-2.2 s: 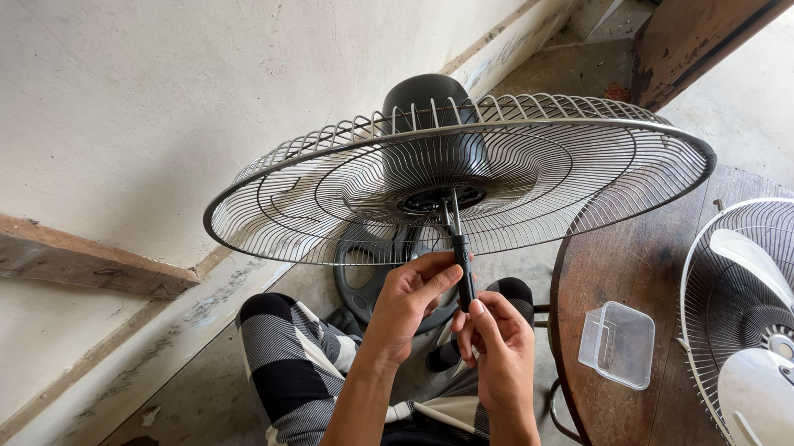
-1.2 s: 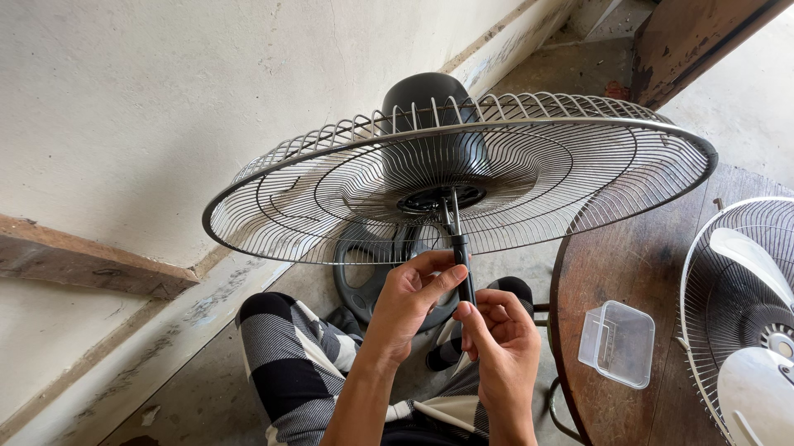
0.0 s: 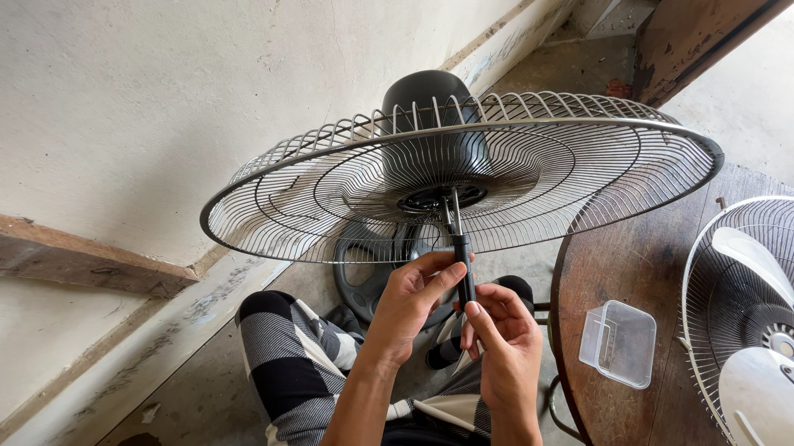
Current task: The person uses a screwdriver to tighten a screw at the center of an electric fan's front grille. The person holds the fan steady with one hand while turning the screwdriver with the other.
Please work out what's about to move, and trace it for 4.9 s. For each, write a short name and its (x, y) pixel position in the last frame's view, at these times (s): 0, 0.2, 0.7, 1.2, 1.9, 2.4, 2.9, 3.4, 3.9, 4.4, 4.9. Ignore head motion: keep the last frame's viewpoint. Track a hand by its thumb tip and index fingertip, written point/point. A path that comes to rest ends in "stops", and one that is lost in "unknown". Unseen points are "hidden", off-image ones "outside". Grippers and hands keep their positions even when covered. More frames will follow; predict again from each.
left hand: (460, 269)/(469, 262) (462, 271)/(468, 264) (457, 270)/(467, 260) (458, 265)/(471, 258) (460, 266)/(469, 259) (442, 250)/(462, 246) (431, 223)/(450, 202) (413, 204)/(455, 192) (445, 211)/(460, 193) (454, 210)/(457, 198) (450, 205)/(459, 200)
right hand: (472, 306)/(477, 289) (471, 307)/(476, 288) (480, 300)/(461, 289) (471, 303)/(467, 291) (474, 299)/(460, 289) (474, 300)/(470, 289) (471, 301)/(473, 289) (469, 303)/(479, 290) (468, 304)/(487, 289) (458, 311)/(477, 284) (478, 296)/(462, 286)

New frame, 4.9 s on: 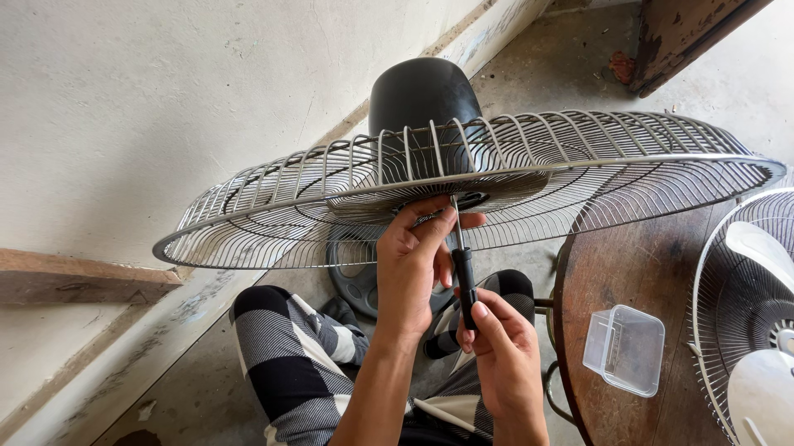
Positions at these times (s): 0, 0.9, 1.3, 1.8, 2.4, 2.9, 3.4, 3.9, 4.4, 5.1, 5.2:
right hand: (478, 304)/(461, 292) (471, 306)/(473, 289) (466, 306)/(474, 290) (460, 307)/(473, 283) (463, 311)/(471, 283) (456, 313)/(473, 282) (455, 313)/(477, 285) (481, 306)/(484, 280) (466, 309)/(494, 280) (459, 308)/(484, 271) (458, 306)/(479, 268)

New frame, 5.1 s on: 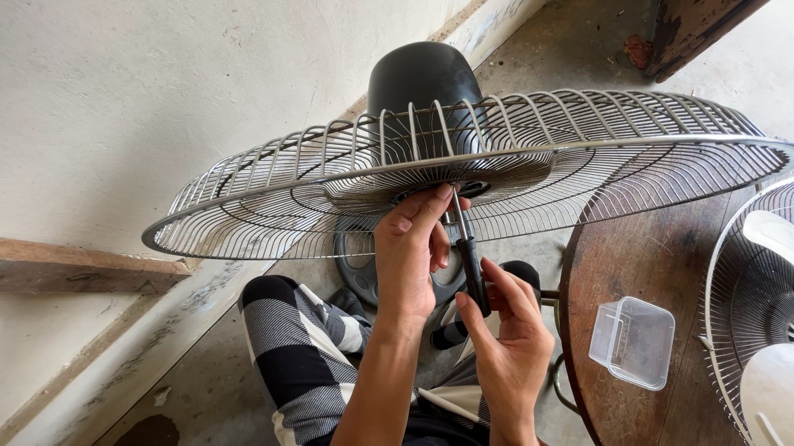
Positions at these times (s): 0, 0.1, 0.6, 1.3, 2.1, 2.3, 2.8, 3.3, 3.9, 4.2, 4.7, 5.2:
right hand: (461, 299)/(488, 262) (460, 297)/(483, 259) (470, 296)/(475, 259) (454, 300)/(471, 263) (450, 297)/(469, 266) (448, 297)/(468, 266) (475, 295)/(476, 261) (464, 298)/(478, 263) (459, 301)/(478, 265) (458, 300)/(482, 265) (459, 299)/(484, 269) (469, 284)/(480, 255)

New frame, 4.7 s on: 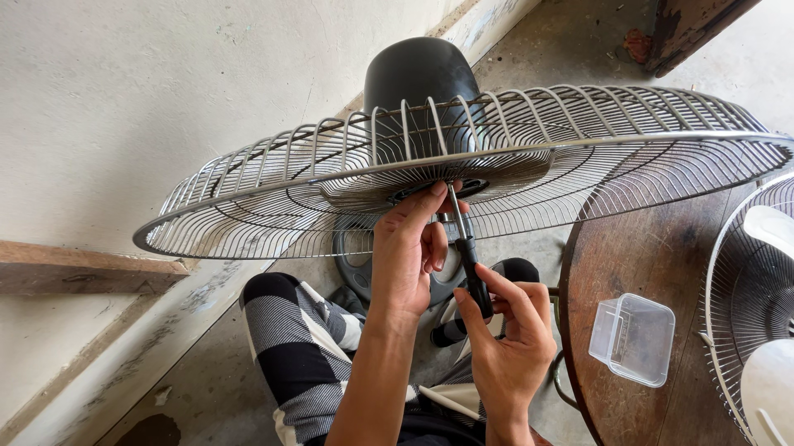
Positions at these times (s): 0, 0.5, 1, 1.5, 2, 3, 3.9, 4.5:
right hand: (458, 297)/(483, 266) (468, 282)/(479, 252) (484, 275)/(486, 245) (474, 276)/(491, 245) (486, 275)/(484, 245) (459, 282)/(479, 248) (452, 283)/(476, 250) (464, 285)/(472, 254)

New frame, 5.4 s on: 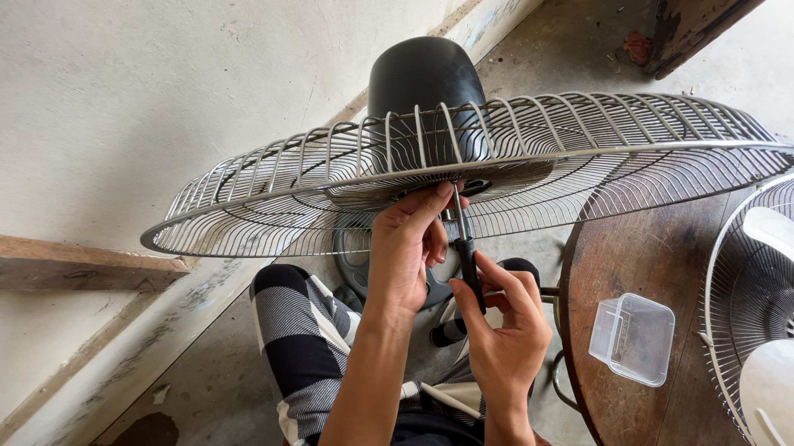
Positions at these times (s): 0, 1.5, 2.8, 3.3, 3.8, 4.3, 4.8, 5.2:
right hand: (454, 285)/(479, 253) (467, 285)/(482, 258) (471, 269)/(475, 248) (478, 269)/(481, 242) (476, 267)/(482, 241) (470, 269)/(484, 241) stops

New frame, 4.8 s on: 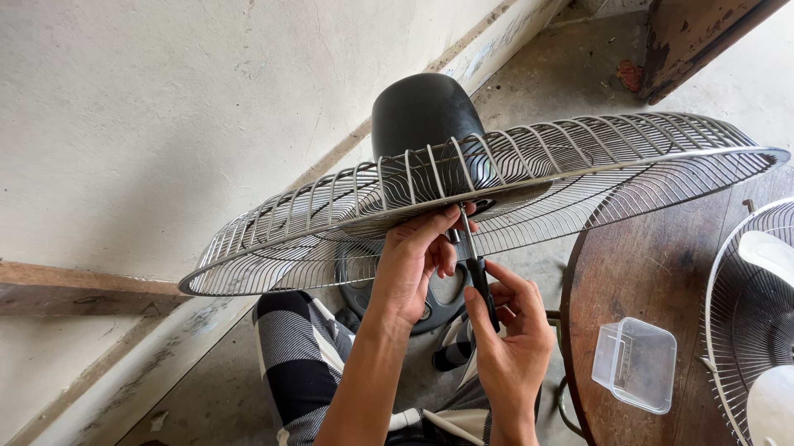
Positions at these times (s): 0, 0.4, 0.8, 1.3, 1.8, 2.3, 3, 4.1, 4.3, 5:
black-handled screwdriver: (476, 270) (476, 270) (481, 282) (504, 323) (497, 362) (507, 360) (531, 358) (588, 364) (600, 367) (642, 383)
small metal screw: (462, 207) (460, 207) (465, 219) (456, 258) (450, 331) (468, 352) (504, 354) (564, 363) (577, 366) (630, 367)
left hand: (449, 211)/(465, 210) (449, 214)/(466, 217) (454, 228)/(471, 223) (447, 272)/(457, 259) (442, 336)/(452, 332) (456, 357)/(468, 355) (503, 361)/(505, 360) (570, 376)/(572, 361) (585, 378)/(585, 365) (632, 367)/(632, 355)
right hand: (468, 293)/(487, 264) (471, 295)/(487, 266) (476, 307)/(491, 280) (502, 341)/(513, 317) (471, 362)/(471, 334) (479, 364)/(472, 348) (509, 364)/(507, 347) (559, 366)/(558, 360) (571, 370)/(568, 364) (621, 378)/(628, 361)

